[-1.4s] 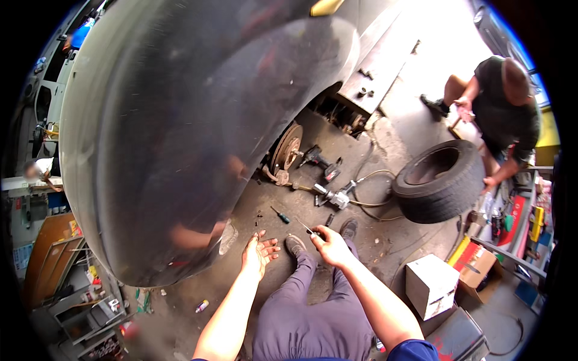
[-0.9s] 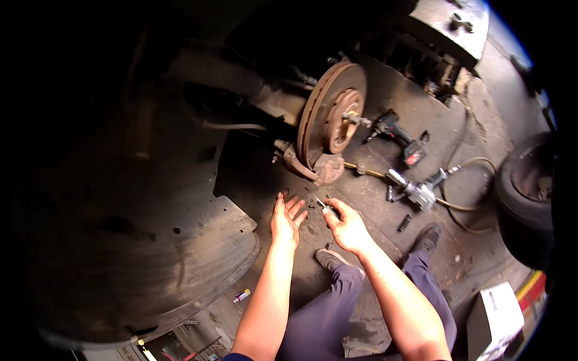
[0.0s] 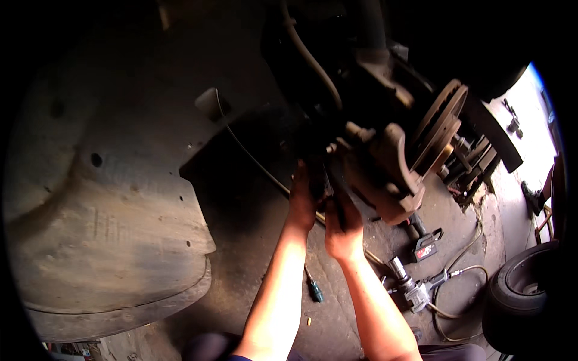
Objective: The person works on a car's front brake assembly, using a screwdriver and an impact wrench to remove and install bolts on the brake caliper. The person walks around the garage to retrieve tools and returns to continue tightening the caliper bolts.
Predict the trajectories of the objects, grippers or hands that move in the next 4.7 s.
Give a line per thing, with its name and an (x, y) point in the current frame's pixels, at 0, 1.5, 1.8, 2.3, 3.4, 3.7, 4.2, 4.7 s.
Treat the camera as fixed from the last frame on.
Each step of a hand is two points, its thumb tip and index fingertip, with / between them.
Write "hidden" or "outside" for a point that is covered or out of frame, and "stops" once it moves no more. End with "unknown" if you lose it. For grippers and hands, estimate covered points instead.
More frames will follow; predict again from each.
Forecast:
left hand: (294, 162)/(315, 166) (320, 164)/(318, 159) (320, 163)/(324, 166) (319, 167)/(323, 170) (315, 167)/(311, 158) (319, 171)/(312, 162) (322, 176)/(312, 158) (315, 162)/(317, 164)
right hand: (330, 203)/(330, 180) (329, 192)/(326, 179) (329, 192)/(330, 172) (326, 193)/(326, 173) (322, 191)/(322, 170) (322, 186)/(320, 166) (320, 185)/(321, 161) (324, 185)/(325, 162)

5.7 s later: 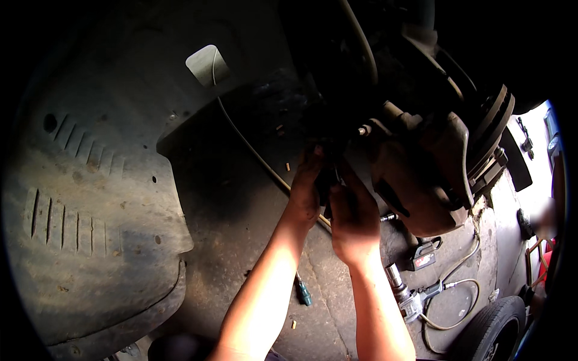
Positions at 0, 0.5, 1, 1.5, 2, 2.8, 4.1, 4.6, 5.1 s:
small thin screwdriver with teal handle: (339, 180) (340, 179) (338, 176) (337, 175) (338, 200) (327, 189) (340, 188) (338, 182) (335, 177)
left hand: (315, 150)/(326, 144) (329, 152)/(328, 140) (335, 158)/(330, 142) (325, 147)/(330, 153) (314, 146)/(323, 165) (312, 127)/(333, 148) (327, 143)/(332, 137) (326, 145)/(326, 142) (316, 147)/(319, 139)
right hand: (337, 188)/(338, 161) (339, 187)/(335, 164) (334, 184)/(335, 159) (334, 178)/(341, 152) (338, 209)/(336, 182) (324, 201)/(344, 172) (337, 202)/(346, 173) (336, 195)/(344, 167) (330, 186)/(336, 162)

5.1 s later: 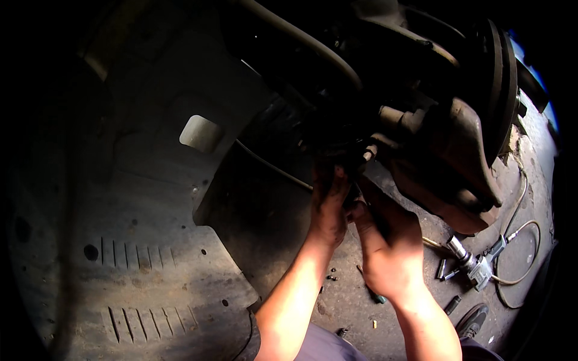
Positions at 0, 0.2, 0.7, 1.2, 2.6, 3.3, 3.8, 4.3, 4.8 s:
small thin screwdriver with teal handle: (362, 197) (363, 196) (362, 196) (360, 197) (364, 195) (359, 204) (355, 201) (352, 197) (350, 196)
left hand: (335, 167)/(336, 153) (336, 163)/(341, 151) (339, 159)/(341, 148) (337, 163)/(340, 146) (333, 162)/(341, 144) (334, 161)/(341, 147) (335, 162)/(340, 150) (337, 160)/(343, 143) (337, 162)/(345, 148)
right hand: (360, 209)/(359, 180) (359, 210)/(357, 183) (361, 210)/(358, 180) (358, 209)/(357, 178) (363, 203)/(359, 178) (362, 213)/(357, 182) (358, 212)/(353, 191) (355, 208)/(355, 178) (351, 207)/(356, 171)

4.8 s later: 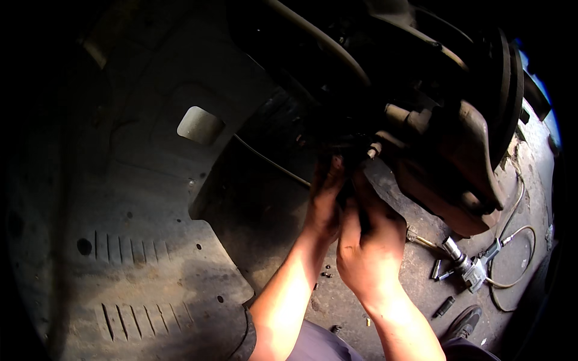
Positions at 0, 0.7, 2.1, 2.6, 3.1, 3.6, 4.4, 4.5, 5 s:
small thin screwdriver with teal handle: (350, 193) (391, 265) (388, 288) stops
large screwdriver with thick dark green handle: (372, 293) (372, 293) (401, 224) (394, 209) (393, 204) (387, 230) (400, 234) (404, 236) (408, 232)
long black impact socket: (443, 307) (443, 307) (443, 307) (443, 307) (443, 307) (443, 307) (450, 302) (451, 302) (496, 298)
left hand: (337, 158)/(345, 144) (336, 159)/(351, 154) (364, 175)/(345, 159) (351, 174)/(340, 164) (367, 191)/(374, 196) (350, 175)/(361, 172) (360, 172)/(365, 178) (359, 168)/(376, 190) (355, 163)/(374, 170)
right hand: (351, 204)/(357, 169) (391, 268)/(395, 266) (394, 238)/(407, 209) (401, 226)/(400, 197) (398, 234)/(396, 203) (409, 246)/(422, 218) (447, 293)/(452, 305) (441, 301)/(452, 305) (484, 287)/(468, 258)

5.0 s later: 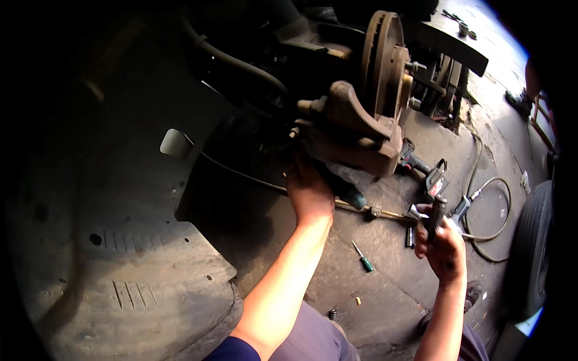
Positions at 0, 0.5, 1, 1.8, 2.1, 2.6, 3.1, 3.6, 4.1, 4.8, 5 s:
large screwdriver with thick dark green handle: (346, 190) (345, 181) (349, 175) (349, 175) (348, 173) (353, 173) (350, 173) (348, 175) (354, 171) (348, 172) (358, 175)
long black impact socket: (436, 217) (392, 225) (436, 243) (444, 241) (429, 229) (376, 201) (384, 211) (452, 233) (399, 211) (419, 222) (407, 217)
left hand: (296, 150)/(315, 154) (301, 146)/(306, 141) (302, 146)/(309, 140) (298, 146)/(304, 143) (300, 146)/(310, 141) (305, 144)/(310, 141) (299, 147)/(300, 143) (297, 147)/(304, 142) (304, 142)/(308, 139) (301, 145)/(304, 139) (308, 145)/(311, 141)
right hand: (443, 227)/(422, 208) (401, 224)/(382, 218) (443, 245)/(430, 233) (451, 241)/(435, 229) (438, 227)/(419, 223) (375, 204)/(364, 205) (389, 216)/(370, 223) (462, 234)/(441, 225) (393, 206)/(378, 207) (423, 218)/(405, 217) (405, 217)/(391, 217)

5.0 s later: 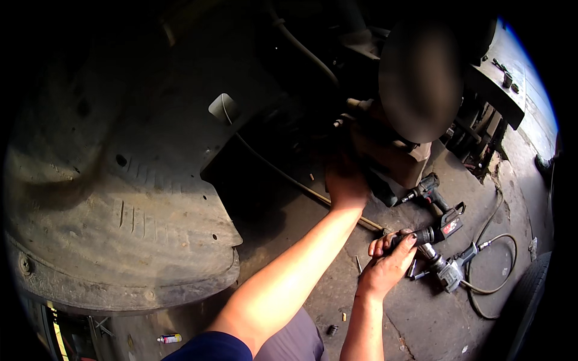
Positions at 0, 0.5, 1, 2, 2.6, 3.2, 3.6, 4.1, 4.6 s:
large screwdriver with thick dark green handle: (381, 189) (376, 185) (375, 183) (376, 182) (375, 213) (363, 284) hidden hidden hidden
long black impact socket: (417, 237) (396, 227) (353, 212) (392, 226) (384, 285) (362, 308) stops
left hand: (343, 147)/(346, 146) (334, 143)/(347, 145) (340, 146)/(344, 141) (336, 144)/(342, 144) (350, 163)/(361, 178) (351, 235)/(357, 255) outside unknown
right hand: (416, 237)/(402, 235) (384, 224)/(377, 222) (386, 239)/(375, 241) (385, 227)/(377, 231) (384, 292)/(396, 287) (420, 333)/(432, 323) unknown

